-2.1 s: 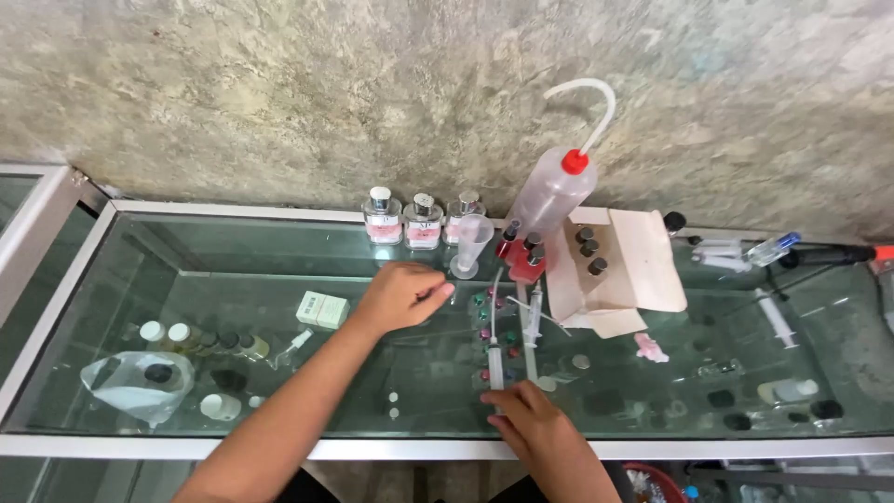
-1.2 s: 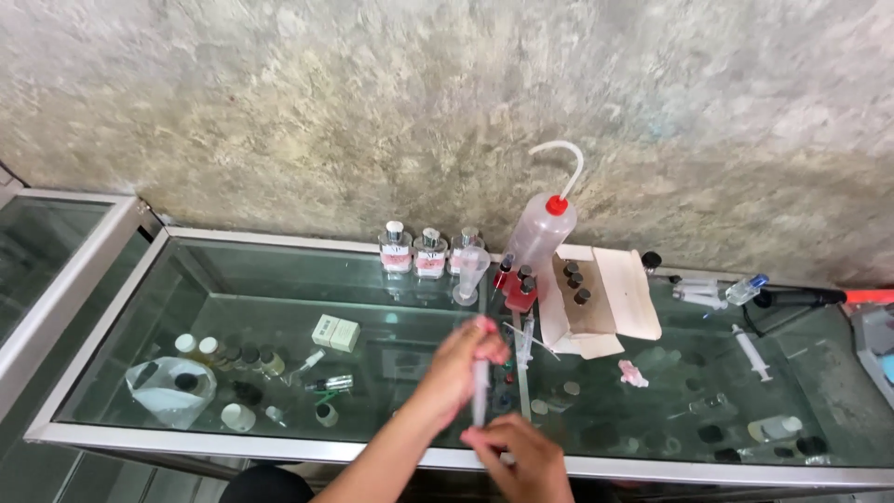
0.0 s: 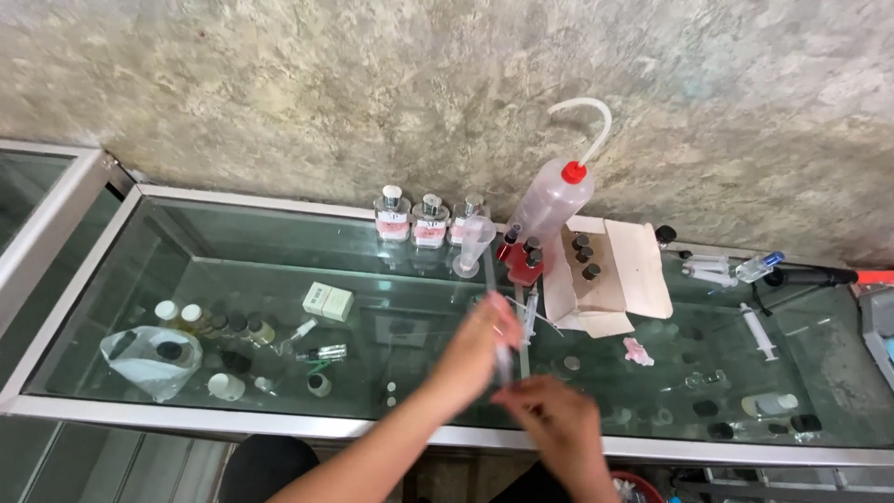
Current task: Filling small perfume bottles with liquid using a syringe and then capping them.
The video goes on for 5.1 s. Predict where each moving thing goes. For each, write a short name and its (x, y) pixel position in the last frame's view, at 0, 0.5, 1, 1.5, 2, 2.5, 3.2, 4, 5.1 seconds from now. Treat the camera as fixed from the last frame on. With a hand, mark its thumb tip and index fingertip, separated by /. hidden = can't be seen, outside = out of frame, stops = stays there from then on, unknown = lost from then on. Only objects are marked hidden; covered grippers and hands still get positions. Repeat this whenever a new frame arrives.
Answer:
clear plastic syringe with long tube tip: (503, 358) (480, 352) (494, 367) (524, 350) (512, 347) stops
left hand: (494, 302)/(514, 330) (468, 280)/(479, 307) (495, 331)/(504, 359) (461, 271)/(458, 259) (466, 270)/(456, 255) (468, 270)/(462, 256) (468, 274)/(465, 263) stops
right hand: (500, 408)/(501, 400) (477, 432)/(480, 422) (493, 411)/(497, 407) (531, 387)/(534, 384) (519, 378)/(517, 374) (517, 378)/(514, 367) (531, 382)/(531, 387) (534, 396)/(537, 398) (522, 383)/(532, 407)

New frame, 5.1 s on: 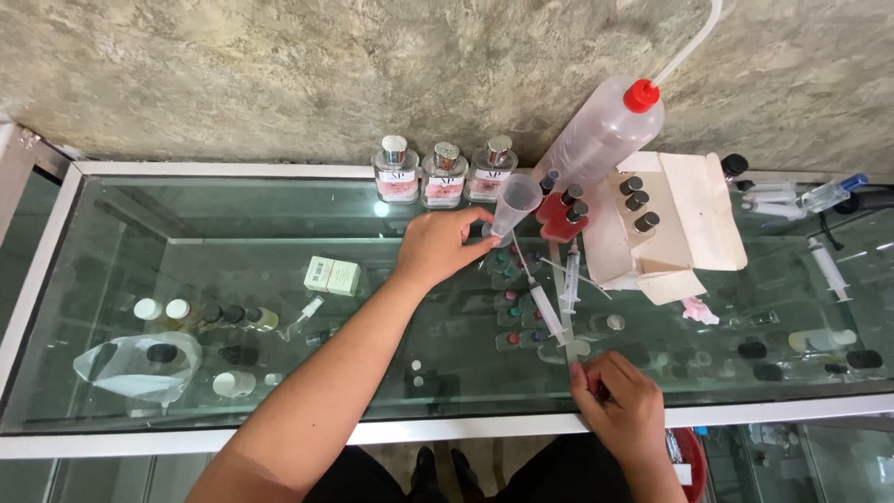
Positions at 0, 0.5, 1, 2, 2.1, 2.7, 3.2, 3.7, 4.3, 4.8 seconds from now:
left hand: (495, 240)/(491, 226) (491, 243)/(491, 225) (488, 242)/(489, 225) (486, 215)/(476, 229) (479, 209)/(472, 234) (481, 325)/(499, 297) (447, 270)/(496, 281) (481, 266)/(488, 305) (496, 253)/(475, 294) (494, 240)/(455, 272)

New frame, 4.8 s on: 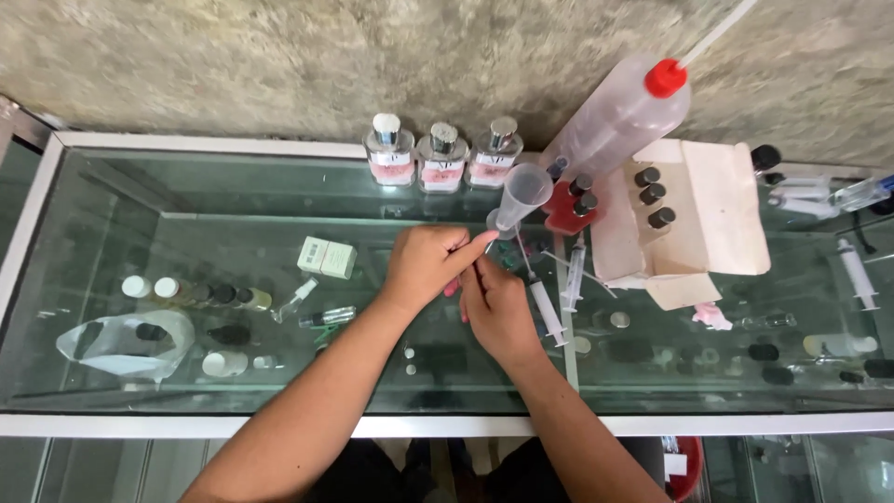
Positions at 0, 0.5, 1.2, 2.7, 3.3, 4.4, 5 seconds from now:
glass perfume bottle with pink label: (493, 162) (493, 162) (509, 151) (491, 266) (475, 255) stops
silver spray cap with dip tube: (501, 133) (501, 133) (515, 121) (490, 239) (392, 177) (419, 218) (422, 219)
left hand: (491, 236)/(449, 269) (456, 205)/(467, 236) (500, 153)/(531, 125) (484, 258)/(503, 212) (422, 168)/(404, 165) (412, 231)/(427, 206) (404, 229)/(392, 218)
right hand: (470, 269)/(453, 263) (450, 285)/(448, 285) (447, 294)/(453, 300) (472, 271)/(474, 248) (453, 274)/(480, 245) (444, 273)/(472, 240) (528, 297)/(553, 278)

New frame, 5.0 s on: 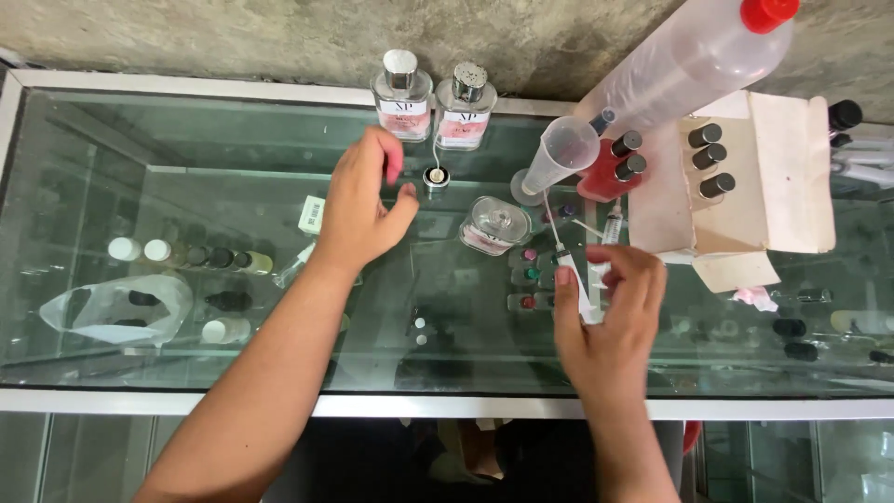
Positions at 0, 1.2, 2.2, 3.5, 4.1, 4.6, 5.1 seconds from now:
clear plastic syringe with long tube tip: (577, 286) (811, 178) (613, 111) outside (666, 53) outside (630, 105)
left hand: (415, 190)/(401, 179) (491, 262)/(472, 226) (491, 262)/(466, 226) (491, 254)/(471, 218) (491, 255)/(470, 219) stops
right hand: (560, 274)/(590, 254) outside (653, 59)/(592, 102) outside/(823, 39) outside/(680, 66) outside/(881, 114) (708, 46)/(619, 103)

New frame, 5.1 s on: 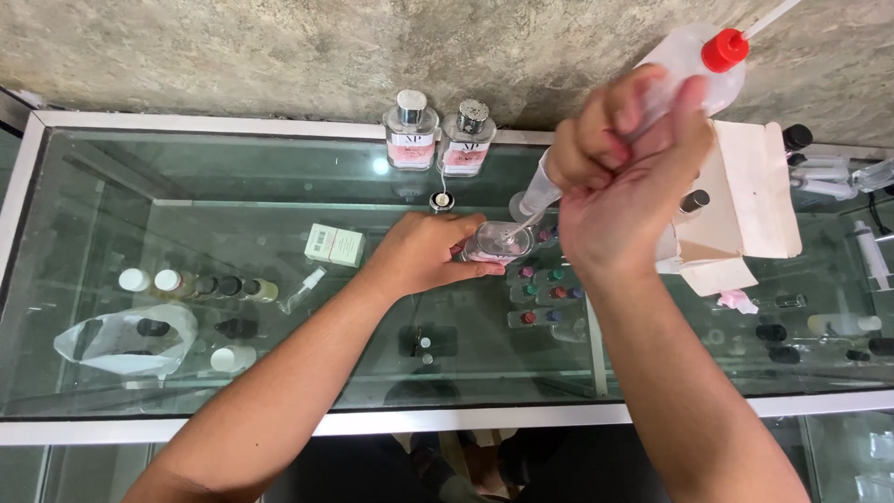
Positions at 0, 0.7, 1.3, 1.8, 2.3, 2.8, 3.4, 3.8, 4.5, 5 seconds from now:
clear plastic syringe with long tube tip: (622, 133) (770, 58) (808, 202) (593, 329) (565, 306) (572, 299) (579, 291) stops
silver spray cap with dip tube: (441, 201) (441, 201) (441, 201) (441, 201) (433, 185) (547, 317) (608, 187) (604, 221) (508, 220) (501, 219)
left hand: (499, 274)/(473, 242) (498, 269)/(477, 240) (497, 268)/(477, 238) (412, 200)/(411, 208) (445, 203)/(442, 182) (533, 317)/(550, 305) (501, 267)/(470, 234) (499, 257)/(484, 236) (505, 263)/(485, 243) (510, 270)/(484, 253)
right hand: (689, 87)/(619, 131) (886, 37)/(754, 85) (851, 201)/(833, 195) (606, 365)/(608, 351) (580, 341)/(575, 319) (567, 320)/(546, 295) (605, 211)/(608, 181) (618, 236)/(611, 218) (503, 233)/(508, 217) (501, 246)/(499, 225)

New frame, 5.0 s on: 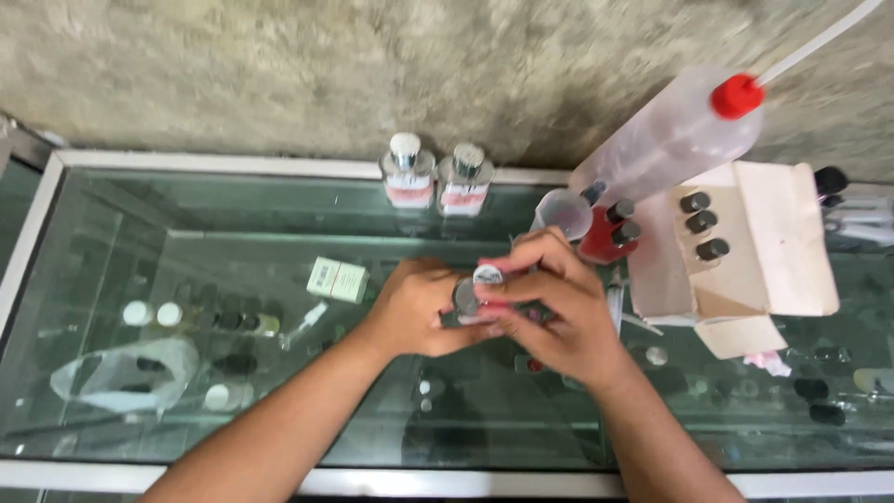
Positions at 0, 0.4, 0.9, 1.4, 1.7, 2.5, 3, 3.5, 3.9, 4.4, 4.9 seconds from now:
glass perfume bottle with pink label: (475, 300) (472, 301) (477, 304) (472, 303) (474, 302) (476, 294) (553, 126) (518, 174) (510, 190) stops
silver spray cap with dip tube: (487, 279) (486, 288) (493, 293) (485, 289) (490, 294) (487, 289) (585, 74) (527, 140) (520, 152) (528, 160) (528, 160)
left hand: (502, 329)/(474, 310) (503, 323)/(465, 314) (502, 321)/(460, 316) (500, 327)/(464, 318) (486, 315)/(471, 301) (496, 315)/(459, 290) (442, 243)/(444, 245) (439, 239)/(445, 248) (438, 238)/(445, 250) (444, 242)/(450, 254) (489, 304)/(511, 257)
right hand: (485, 310)/(483, 288) (481, 311)/(477, 288) (479, 312)/(489, 294) (474, 312)/(479, 297) (468, 311)/(484, 303) (468, 322)/(472, 293) (527, 153)/(546, 84) (524, 184)/(520, 164) (493, 201)/(507, 165) (429, 338)/(433, 335) (493, 372)/(474, 283)

